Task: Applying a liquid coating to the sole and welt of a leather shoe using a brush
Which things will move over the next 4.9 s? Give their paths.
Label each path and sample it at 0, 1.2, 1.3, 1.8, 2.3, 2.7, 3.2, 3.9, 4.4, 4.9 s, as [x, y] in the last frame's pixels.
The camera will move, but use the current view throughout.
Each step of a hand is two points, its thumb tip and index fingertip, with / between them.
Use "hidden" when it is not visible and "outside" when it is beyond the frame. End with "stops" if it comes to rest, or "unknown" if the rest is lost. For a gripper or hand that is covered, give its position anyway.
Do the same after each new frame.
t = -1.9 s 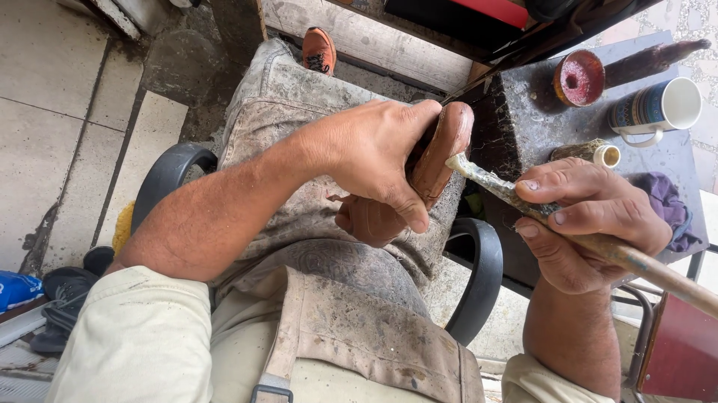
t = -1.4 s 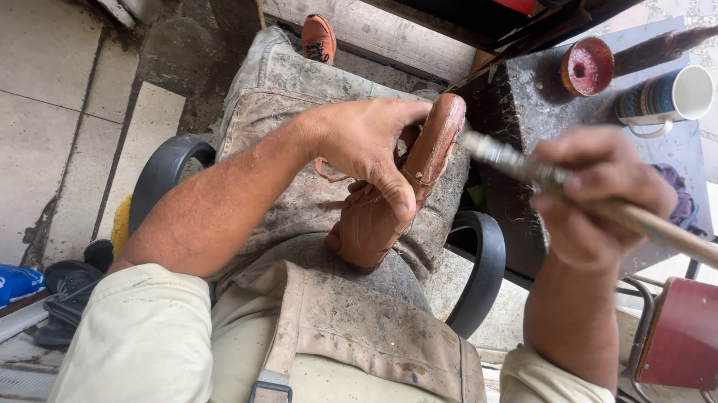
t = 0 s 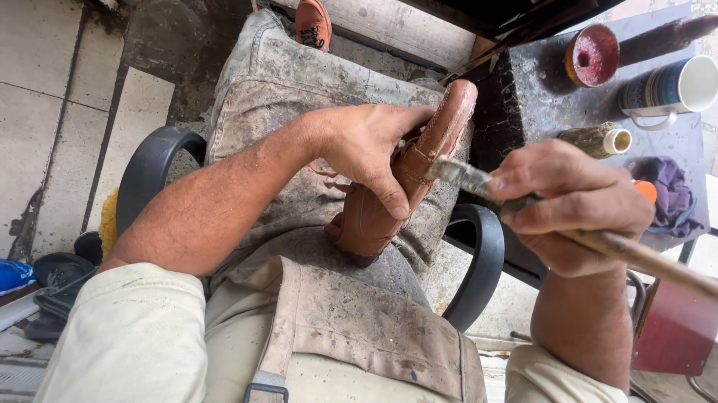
brown leather shoe: [406, 179] [425, 138] [427, 137] [424, 129] [421, 128] [417, 128] [414, 142] [415, 147] [422, 132] [421, 135]
long wooden-handled brush: [595, 237] [573, 246] [574, 238] [573, 218] [576, 177] [576, 197] [575, 236] [581, 214] [573, 200] [561, 210]
left hand: [398, 215]/[439, 133] [421, 145]/[438, 114] [421, 154]/[433, 120] [410, 161]/[425, 146] [414, 150]/[435, 144] [417, 142]/[438, 134] [406, 139]/[437, 119] [423, 158]/[430, 108] [393, 163]/[404, 155] [392, 165]/[399, 163]
right hand: [516, 210]/[521, 220] [500, 217]/[526, 214] [505, 218]/[525, 215] [509, 207]/[527, 197] [520, 189]/[538, 167] [515, 205]/[535, 187] [506, 228]/[528, 217] [504, 207]/[526, 193] [507, 184]/[525, 181] [498, 192]/[520, 187]

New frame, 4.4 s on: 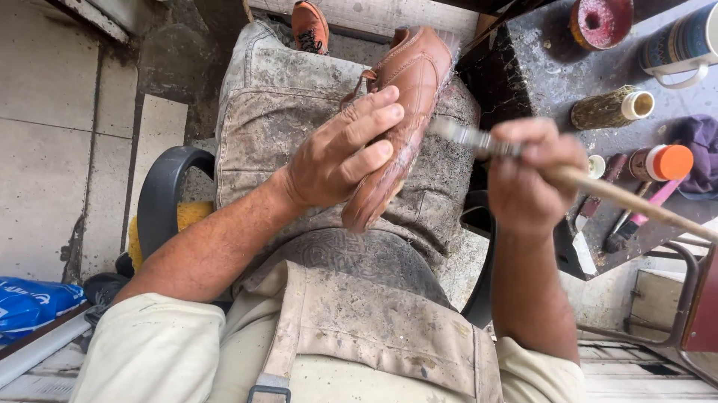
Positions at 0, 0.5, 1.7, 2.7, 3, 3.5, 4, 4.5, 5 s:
brown leather shoe: [404, 123] [403, 127] [414, 138] [370, 199] [374, 194] [371, 179] [366, 179] [361, 158] [363, 168]
long wooden-handled brush: [572, 177] [562, 189] [632, 201] [568, 187] [578, 193] [589, 195] [660, 187] outside outside
left hand: [380, 158]/[388, 149] [379, 160]/[383, 158] [381, 196]/[423, 103] [386, 190]/[410, 156] [366, 191]/[413, 162] [334, 191]/[377, 163] [342, 180]/[394, 163] [343, 155]/[383, 119] [349, 172]/[381, 126]
right hand: [502, 167]/[519, 162] [494, 176]/[516, 168] [528, 193]/[551, 184] [496, 198]/[499, 193] [483, 193]/[490, 192] [491, 202]/[491, 200] [557, 155]/[565, 165] [701, 103]/[695, 93] [639, 100]/[654, 94]

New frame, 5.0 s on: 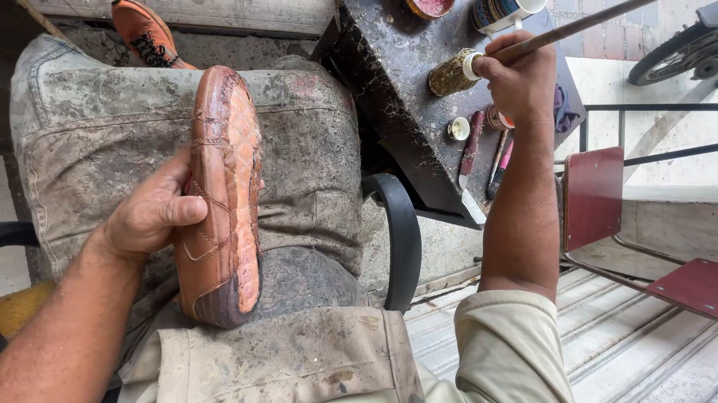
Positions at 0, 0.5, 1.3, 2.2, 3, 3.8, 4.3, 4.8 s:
brown leather shoe: [222, 196] [229, 198] [246, 210] [248, 222] [239, 214] [256, 219] [254, 222] [234, 215]
long wooden-handled brush: [555, 35] [602, 55] [504, 141] [405, 113] [377, 252] [440, 124] [430, 157] [364, 243]
left hand: [198, 209]/[235, 141] [207, 209]/[244, 142] [237, 188]/[256, 131] [245, 206]/[262, 141] [232, 191]/[256, 147] [253, 222]/[274, 151] [253, 213]/[273, 145] [226, 186]/[252, 147]
right hand: [476, 61]/[486, 54] [559, 53]/[580, 48] [486, 148]/[488, 125] [359, 108]/[375, 100] [319, 253]/[335, 246] [380, 135]/[395, 125] [374, 184]/[382, 173] [322, 270]/[326, 265]

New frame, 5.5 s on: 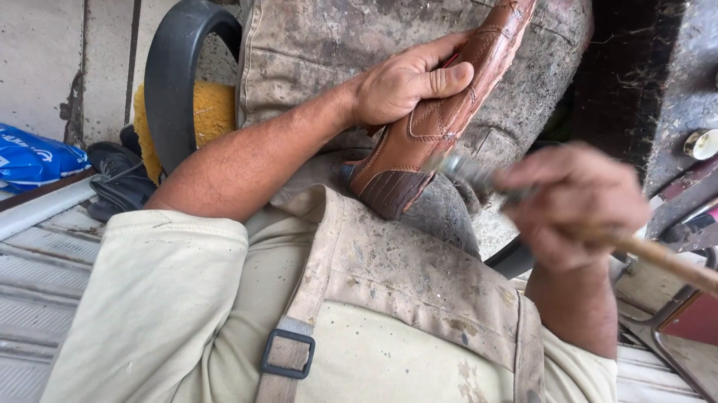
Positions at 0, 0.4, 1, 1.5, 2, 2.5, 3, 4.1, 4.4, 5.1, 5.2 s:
brown leather shoe: [443, 112] [458, 112] [472, 111] [487, 113] [499, 140] [476, 119] [476, 130] [528, 55] [523, 54] [570, 78] [599, 65]
long wooden-handled brush: [595, 233] [649, 229] [716, 252] outside outside [655, 235] outside outside outside outside outside
left hand: [466, 72]/[497, 44] [471, 78]/[507, 45] [455, 100]/[500, 70] [466, 115]/[509, 81] [506, 128]/[548, 96] [500, 93]/[530, 68] [459, 116]/[524, 78] [460, 117]/[494, 6] [455, 108]/outside [522, 124]/[557, 32] [546, 133]/[577, 25]
right hand: [518, 204]/[525, 208] [543, 186]/[548, 195] [597, 184]/[621, 189] [678, 161]/[705, 161] outside [571, 200]/[579, 207] outside outside outside outside outside

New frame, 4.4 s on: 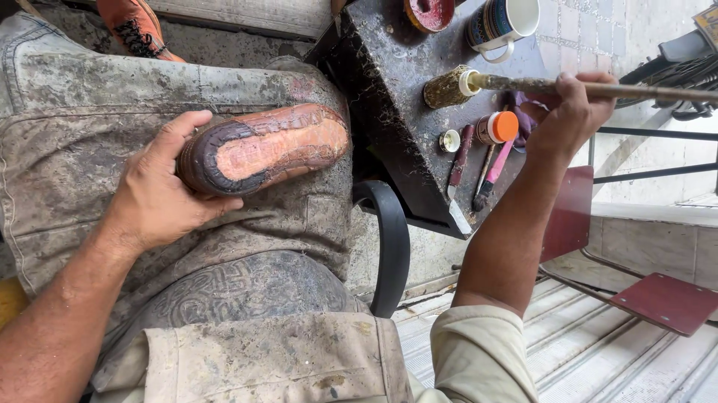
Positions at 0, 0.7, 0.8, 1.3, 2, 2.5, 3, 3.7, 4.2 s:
brown leather shoe: [265, 148] [287, 162] [288, 153] [280, 140] [267, 154] [266, 178] [278, 158] [291, 150] [285, 148]
long wooden-handled brush: [589, 90] [542, 181] [534, 196] [457, 184] [431, 231] [439, 264] [447, 222] [479, 199] [472, 189]
left hand: [237, 206]/[206, 117] [281, 203]/[254, 139] [290, 207]/[253, 135] [288, 203]/[259, 149] [257, 187]/[251, 133] [266, 207]/[247, 164] [289, 216]/[258, 126] [270, 210]/[265, 181] [260, 206]/[260, 177]
right hand: [562, 82]/[583, 80] [571, 199]/[559, 163] [509, 197]/[520, 177] [408, 169]/[422, 160] [381, 219]/[407, 205] [374, 246]/[403, 240] [405, 226]/[428, 205] [412, 189]/[439, 179] [408, 187]/[428, 179]

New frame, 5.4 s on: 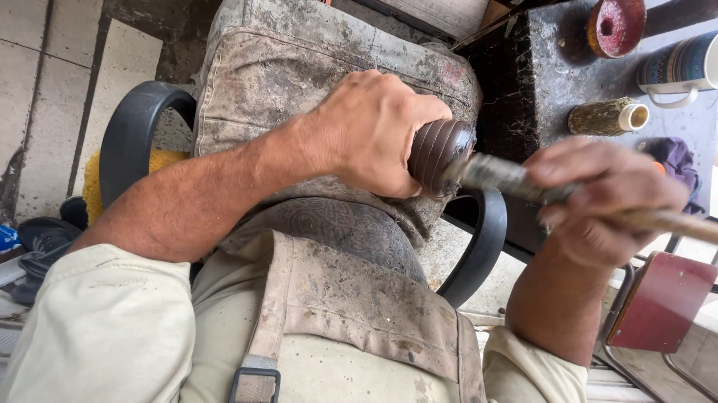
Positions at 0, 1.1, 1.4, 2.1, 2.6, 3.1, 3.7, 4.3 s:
brown leather shoe: [443, 154] [440, 179] [439, 172] [445, 154] [448, 148] [466, 106] [448, 103] [410, 121]
long wooden-handled brush: [623, 215] [641, 189] [626, 189] [603, 189] [607, 156] [613, 201] [586, 209] [553, 150]
left hand: [439, 191]/[437, 140] [413, 172]/[445, 144] [411, 165]/[441, 138] [415, 170]/[430, 132] [435, 171]/[440, 124] [449, 157]/[442, 79] [415, 156]/[412, 85] [355, 170]/[360, 112]
right hand: [559, 208]/[583, 201] [561, 197]/[585, 188] [561, 196]/[586, 188] [541, 173]/[580, 172] [563, 124]/[584, 131] [552, 166]/[579, 168] [503, 148]/[515, 183] [472, 124]/[485, 125]

